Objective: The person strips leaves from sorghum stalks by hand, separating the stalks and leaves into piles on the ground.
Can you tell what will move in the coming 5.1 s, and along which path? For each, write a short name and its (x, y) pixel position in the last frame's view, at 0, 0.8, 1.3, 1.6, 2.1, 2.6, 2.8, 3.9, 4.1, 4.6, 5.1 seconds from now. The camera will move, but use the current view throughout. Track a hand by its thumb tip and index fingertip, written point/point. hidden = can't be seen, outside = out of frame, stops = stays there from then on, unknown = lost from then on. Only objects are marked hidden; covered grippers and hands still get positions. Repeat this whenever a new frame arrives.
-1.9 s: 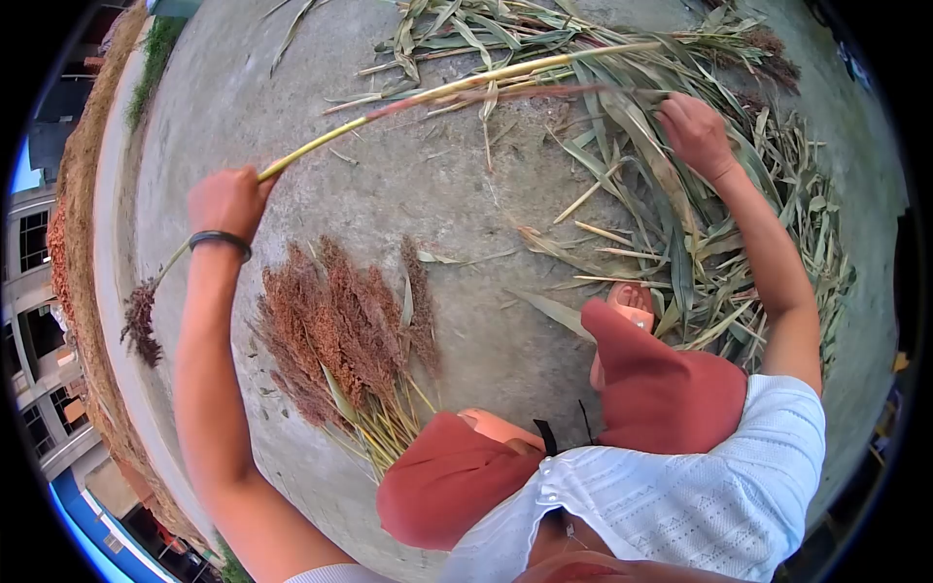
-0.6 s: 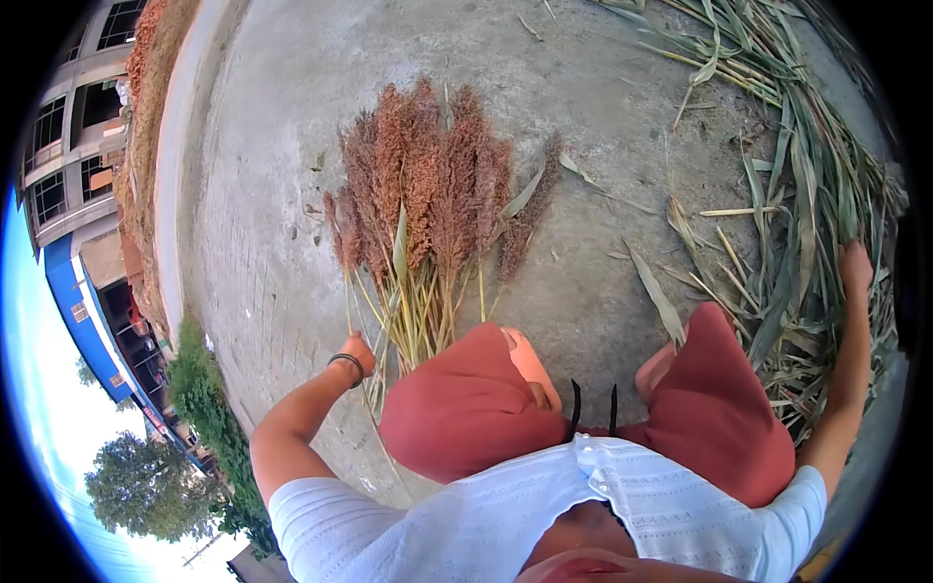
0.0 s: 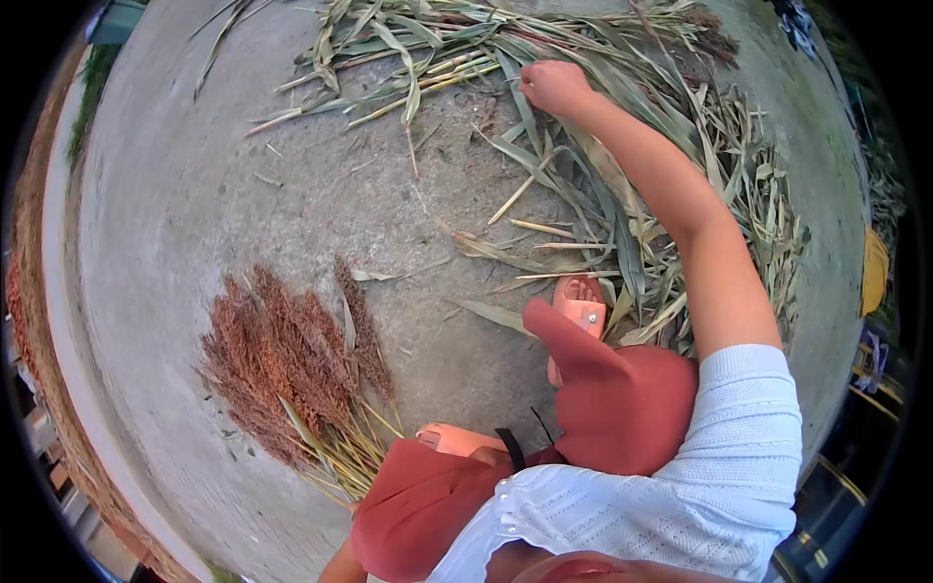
sorghum stalk with dark red sheath: (536, 90) (497, 113) (404, 148) (332, 151) (369, 142) (292, 200) (263, 256) (308, 359) (313, 336) (314, 329) (288, 328)
bunch of sorghum leaves: hidden hidden hidden hidden hidden hidden hidden (336, 262) (315, 277) (627, 17) (108, 230)
left hand: (375, 501)/(363, 500) (397, 229)/(377, 210) (324, 201)/(293, 174) (287, 199)/(258, 175) (371, 160)/(394, 161) (156, 200)/(212, 181) (153, 252)/(171, 231) (129, 376)/(149, 375) (139, 366)/(163, 358) (161, 373)/(178, 367) (169, 289)/(220, 272)
right hand: (526, 89)/(532, 83) (517, 135)/(524, 119) (440, 141)/(455, 125) (417, 111)/(427, 91) (413, 23)/(402, 31) (271, 211)/(275, 208) (291, 259)/(291, 253) (391, 306)/(390, 327) (349, 288)/(335, 305) (654, 66)/(652, 88) (118, 255)/(140, 244)

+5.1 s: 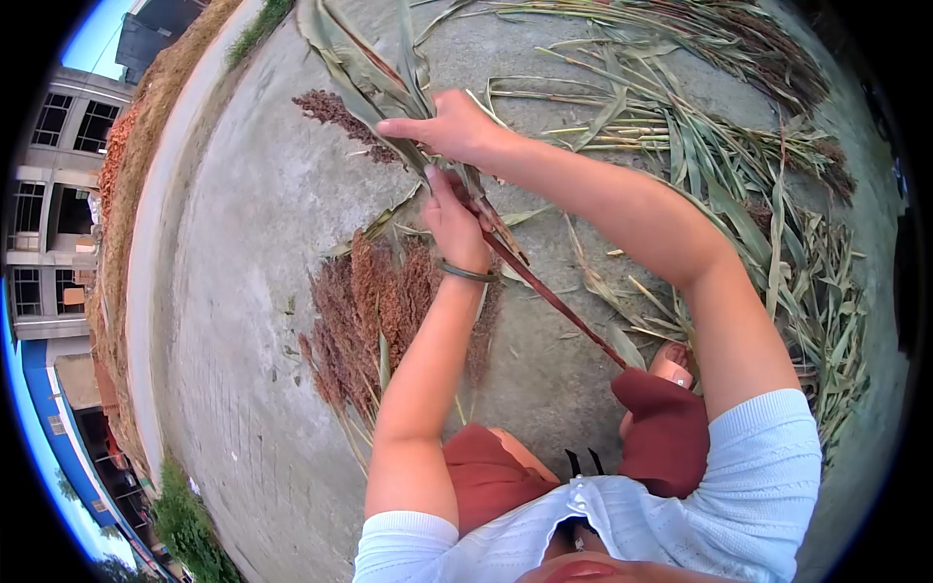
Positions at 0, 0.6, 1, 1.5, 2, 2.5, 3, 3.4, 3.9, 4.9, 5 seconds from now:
sorghum stalk with dark red sheath: (503, 251) (471, 248) (499, 216) (376, 299) (108, 454) (374, 449) hidden hidden hidden hidden hidden
red-streaked sorghum stalk: hidden hidden hidden (600, 199) (600, 199) (623, 202) (584, 173) (503, 148) (610, 161) (432, 200) (428, 202)
bunch of sorghum leaves: (386, 95) (587, 160) (703, 147) (859, 282) hidden hidden hidden hidden hidden hidden hidden
left hand: (420, 168)/(467, 183) (314, 226)/(340, 233) (333, 200)/(362, 205) (189, 325)/(211, 323) unknown
right hand: (391, 115)/(402, 126) (628, 202)/(627, 223) (717, 181)/(712, 198) (849, 301)/(853, 301) (646, 157)/(649, 149) (622, 211)/(620, 202) (590, 180)/(588, 170) (601, 212)/(601, 194) (614, 89)/(584, 80) (431, 174)/(426, 187) (424, 169)/(415, 185)

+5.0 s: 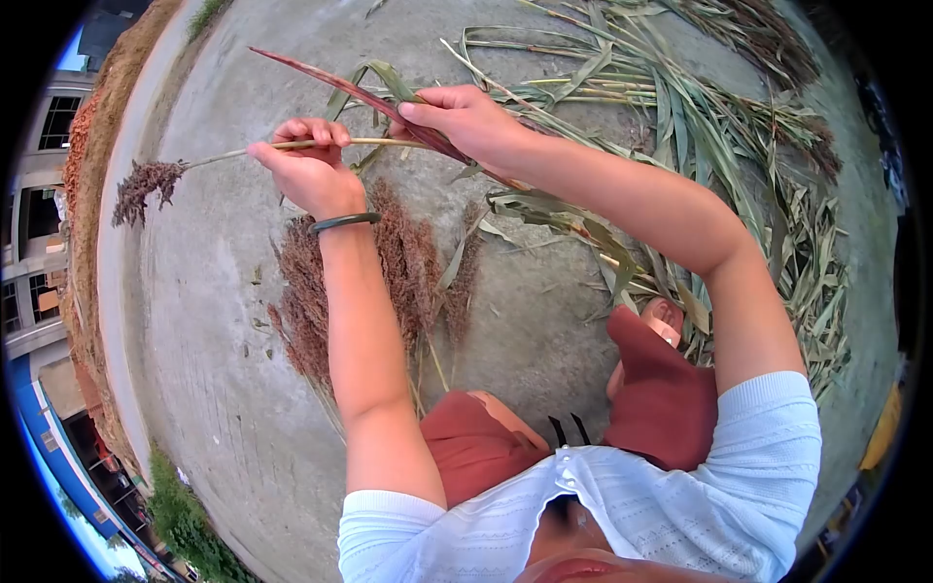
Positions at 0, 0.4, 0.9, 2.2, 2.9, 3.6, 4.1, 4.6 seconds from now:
red-streaked sorghum stalk: (408, 143) (394, 199) (371, 224) (256, 302) (329, 406) hidden hidden hidden
long pale green sorghum stalk: hidden hidden hidden (624, 155) (606, 165) (593, 135) (316, 47) (608, 37)
bunch of sorghum leaves: hidden (428, 118) (656, 119) (827, 259) hidden hidden hidden hidden
left hand: (244, 151)/(301, 132) (207, 223)/(230, 203) (203, 272)/(223, 251) (46, 340)/(54, 341) (330, 412)/(331, 429) (502, 167)/(486, 134) (329, 55)/(313, 57) (662, 76)/(654, 40)
right hand: (403, 107)/(393, 126) (492, 140)/(491, 167) (644, 135)/(644, 146) (823, 272)/(835, 277) (610, 164)/(611, 157) (632, 127)/(617, 113) (670, 90)/(689, 61) outside

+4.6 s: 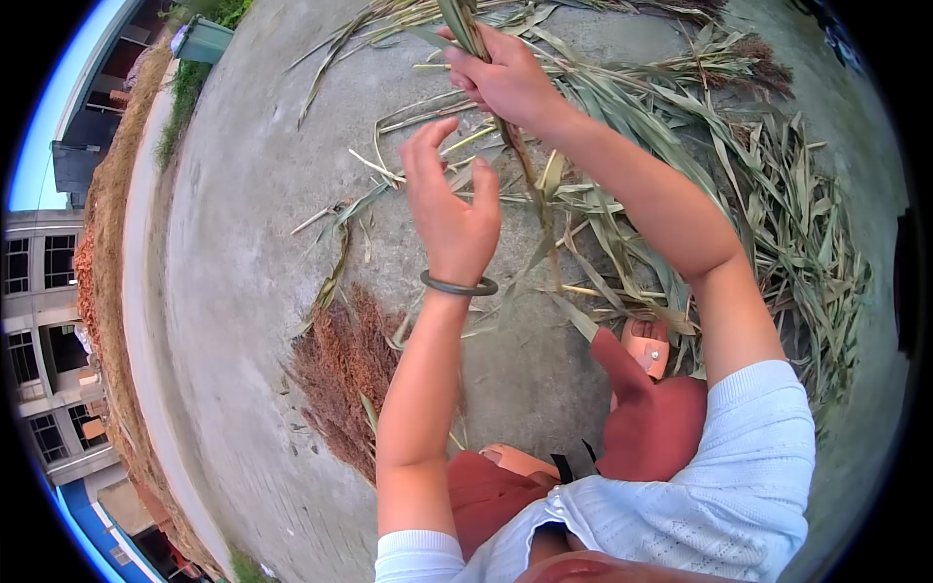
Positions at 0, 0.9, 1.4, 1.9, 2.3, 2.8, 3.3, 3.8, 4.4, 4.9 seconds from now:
long pale green sorghum stalk: (488, 80) (394, 280) (441, 295) (467, 375) (418, 345) (429, 345) (423, 348) (374, 337) (182, 501) (215, 537)
bunch of sorghum leaves: hidden (356, 245) (507, 204) (756, 206) (582, 235) (450, 316) (608, 194) (780, 189) hidden hidden
left hand: (480, 157)/(456, 123) (246, 314)/(269, 310) (268, 333)/(288, 324) (252, 359)/(266, 354) (225, 339)/(244, 342) (233, 341)/(256, 339) (242, 390)/(257, 387) (228, 370)/(247, 362) unknown
right hand: (446, 49)/(437, 39) (391, 277)/(395, 287) (537, 237)/(538, 261) (796, 229)/(802, 246) (599, 264)/(603, 280) (470, 370)/(482, 356) (645, 235)/(663, 251) (792, 204)/(804, 191) (581, 221)/(583, 207) (543, 202)/(543, 196)

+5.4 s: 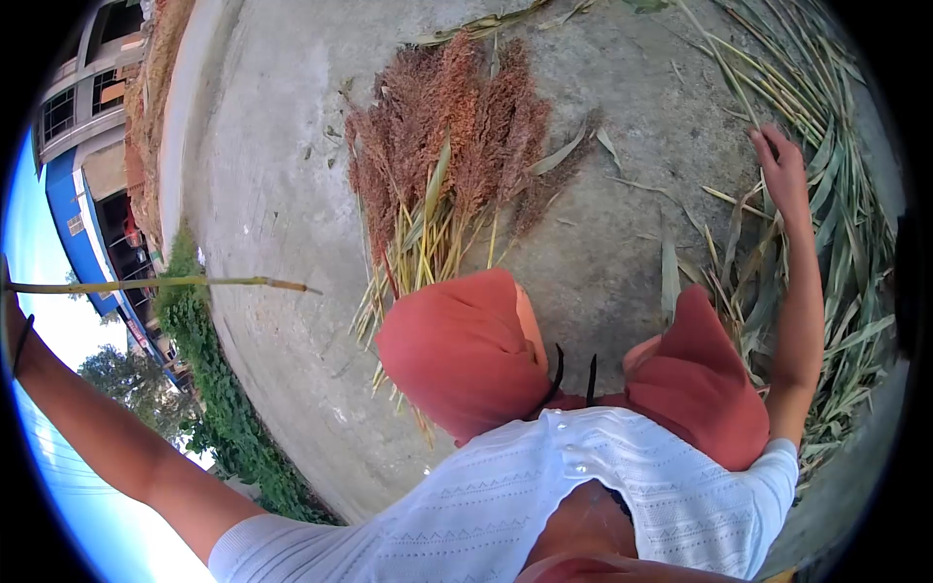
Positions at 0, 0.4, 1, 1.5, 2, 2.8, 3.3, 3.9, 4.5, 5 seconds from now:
long pale green sorghum stalk: (73, 287) (146, 203) hidden hidden hidden hidden hidden hidden hidden hidden
thin pale sorghum stalk: (758, 128) (735, 134) (829, 184) outside (467, 63) (564, 73) (617, 59) (685, 78) (607, 115) (542, 116)
bunch of sorghum leaves: hidden hidden hidden hidden (855, 186) (832, 178) (798, 67) (691, 13) (717, 105) hidden
right hand: (761, 131)/(759, 129) (737, 147)/(735, 131) (882, 235)/(886, 210) (769, 92)/(779, 55) (855, 205)/(841, 202) (826, 208)/(810, 226) (780, 89)/(776, 110) (657, 36)/(668, 44) (733, 125)/(738, 143) (890, 224)/(882, 244)

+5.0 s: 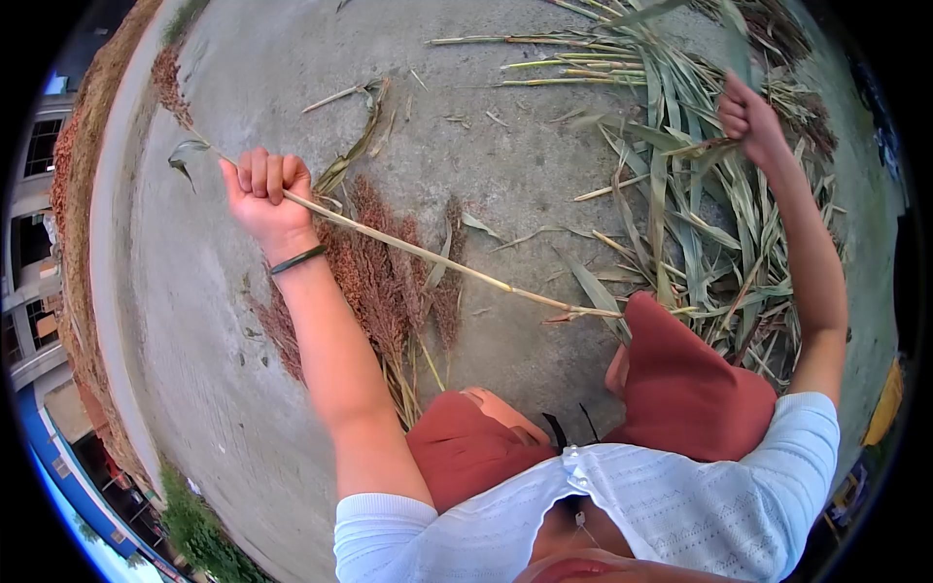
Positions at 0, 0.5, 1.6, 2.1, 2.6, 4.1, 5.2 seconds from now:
thin pale sorghum stalk: (394, 242) (378, 229) (382, 187) (376, 186) hidden hidden hidden
bunch of sorghum leaves: (733, 66) (361, 105) (575, 85) (866, 214) hidden hidden hidden
left hand: (220, 161)/(245, 187) (180, 164)/(228, 204) (190, 204)/(222, 208) (145, 332)/(161, 323) unknown
right hand: (731, 76)/(737, 99) (335, 125)/(325, 147) (581, 122)/(570, 140) (853, 230)/(848, 238) unknown

